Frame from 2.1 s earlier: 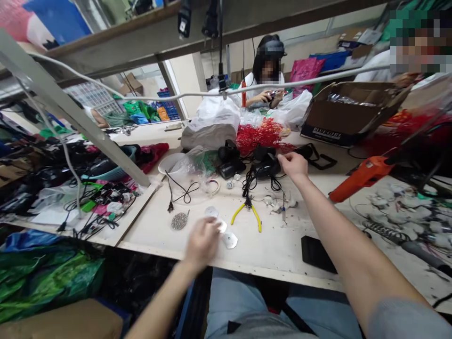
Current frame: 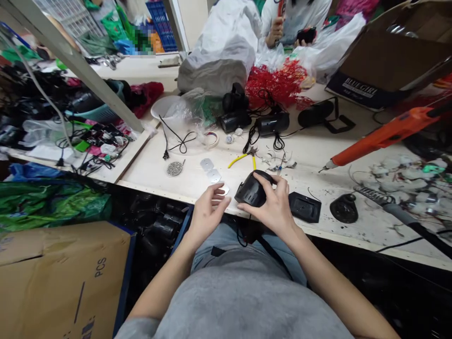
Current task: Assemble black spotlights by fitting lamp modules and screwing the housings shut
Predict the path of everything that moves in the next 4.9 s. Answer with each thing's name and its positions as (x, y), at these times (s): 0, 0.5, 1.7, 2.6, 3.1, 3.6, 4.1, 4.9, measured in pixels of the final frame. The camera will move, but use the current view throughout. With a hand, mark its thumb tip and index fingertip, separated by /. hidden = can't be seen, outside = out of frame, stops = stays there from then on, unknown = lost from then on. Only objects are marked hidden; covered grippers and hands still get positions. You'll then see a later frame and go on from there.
black spotlight body with power cord: (254, 191) (248, 203) (263, 188) (260, 198) (263, 196) (264, 195) (265, 195) (267, 198)
black spotlight housing cover: (253, 188) (247, 201) (264, 184) (261, 194) (264, 192) (264, 191) (265, 191) (267, 194)
orange electric screwdriver: (381, 137) (381, 137) (391, 138) (381, 177) (359, 201) (336, 200) (343, 178) (304, 149)
left hand: (227, 197)/(222, 187) (254, 188)/(246, 180) (273, 197)/(270, 187) (255, 207)/(260, 186) (267, 209)/(261, 186) (266, 204)/(260, 187) (271, 203)/(259, 191) (271, 206)/(266, 186)
right hand: (237, 203)/(255, 173) (238, 217)/(251, 181) (341, 148)/(349, 131) (414, 192)/(325, 163) (385, 231)/(305, 184) (320, 208)/(294, 185) (325, 189)/(304, 174) (330, 173)/(281, 155)

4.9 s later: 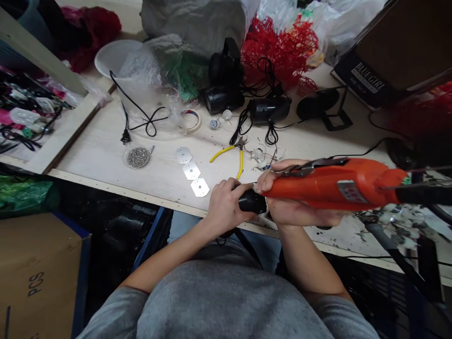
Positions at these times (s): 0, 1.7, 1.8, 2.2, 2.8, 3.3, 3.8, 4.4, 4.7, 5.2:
black spotlight body with power cord: (251, 202) (239, 201) (239, 198) (241, 199) (238, 197) (232, 200) (236, 194) (238, 195) (238, 195) (242, 198)
black spotlight housing cover: (251, 200) (240, 194) (241, 192) (242, 192) (240, 190) (250, 179) (288, 148) stops
orange electric screwdriver: hidden hidden hidden (369, 169) outside stops
left hand: (254, 213)/(251, 190) (233, 215)/(228, 192) (236, 213)/(228, 194) (241, 217)/(228, 194) (230, 211)/(222, 192) (233, 211)/(223, 191) (237, 210)/(223, 191) (202, 226)/(204, 224) (205, 228)/(213, 220) (154, 187)/(175, 188)
right hand: (358, 224)/(283, 172) (250, 234)/(245, 216) (271, 250)/(251, 214) (396, 165)/(344, 146) (229, 208)/(245, 176) (243, 196)/(263, 161) (274, 175)/(277, 170) (250, 205)/(254, 205) (245, 203)/(254, 196) (251, 206)/(253, 196)

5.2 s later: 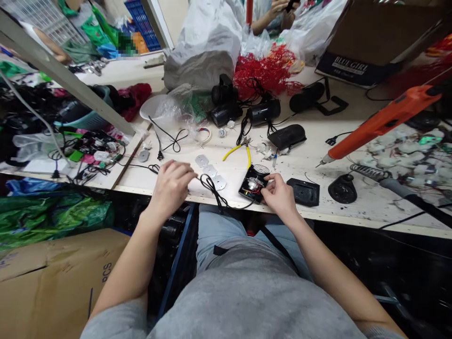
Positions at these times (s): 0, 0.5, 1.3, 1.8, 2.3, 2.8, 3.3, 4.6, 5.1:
left hand: (184, 178)/(199, 177) (259, 205)/(243, 177) (259, 195)/(244, 182) (259, 195)/(245, 185) (259, 195)/(244, 180) (258, 197)/(241, 170) (257, 197)/(243, 174) (259, 196)/(249, 170) (261, 195)/(248, 171)
right hand: (264, 190)/(264, 181) (261, 189)/(263, 180) (269, 178)/(266, 177) (259, 180)/(261, 181) (261, 178)/(261, 181) stops

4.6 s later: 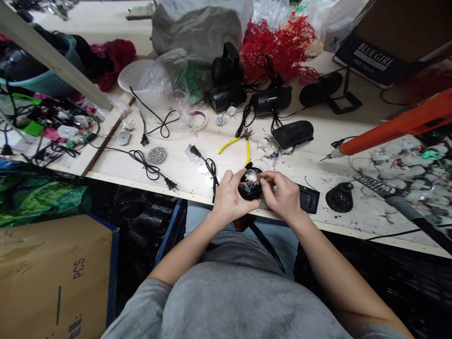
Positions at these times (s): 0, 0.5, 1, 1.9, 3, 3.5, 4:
left hand: (255, 199)/(247, 170) (257, 199)/(246, 170) (257, 200)/(246, 173) (256, 197)/(246, 171) (263, 201)/(254, 169) (266, 200)/(255, 169) (265, 198)/(247, 157)
right hand: (263, 179)/(259, 177) (262, 179)/(260, 180) (263, 181)/(260, 185) (263, 178)/(261, 178) (264, 178)/(264, 181) (269, 179)/(267, 181) (271, 175)/(262, 176)

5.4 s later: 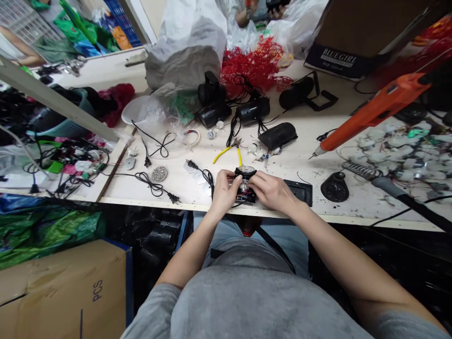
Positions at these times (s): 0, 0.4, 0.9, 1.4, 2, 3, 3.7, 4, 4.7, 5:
black spotlight body with power cord: (244, 185) (244, 185) (247, 185) (246, 182) (252, 180) (238, 174) stops
left hand: (238, 176)/(233, 175) (241, 206)/(243, 202) (238, 208)/(243, 208) (232, 193)/(249, 164) (243, 202)/(255, 195) (237, 191)/(241, 194) stops
right hand: (250, 183)/(251, 188) (267, 186)/(264, 188) (253, 203)/(248, 201) (249, 212)/(242, 207) (247, 207)/(241, 204) (256, 194)/(251, 185) (253, 187)/(251, 191) (253, 184)/(253, 189) (248, 196)/(244, 195) (249, 195)/(246, 195)

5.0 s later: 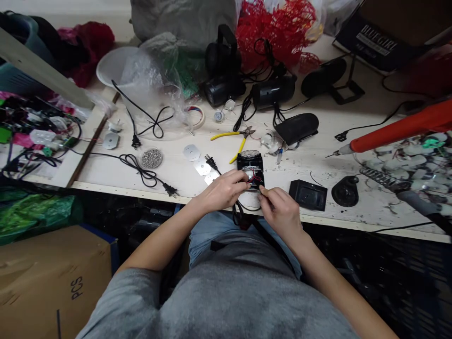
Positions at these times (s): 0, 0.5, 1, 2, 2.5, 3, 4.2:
black spotlight housing cover: (297, 128) (297, 128) (294, 126) (258, 167) (258, 167) (256, 168) (250, 158)
left hand: (246, 188)/(246, 192) (243, 186)/(252, 186) (243, 188)/(252, 185) (249, 195)/(244, 138) (250, 195)/(246, 139) (250, 193)/(248, 139) (260, 164)/(249, 157)
right hand: (261, 194)/(255, 193) (267, 187)/(264, 185) (279, 129)/(306, 108) (258, 191)/(259, 148) (258, 191)/(257, 148) (257, 192)/(254, 151) (248, 179)/(248, 170)

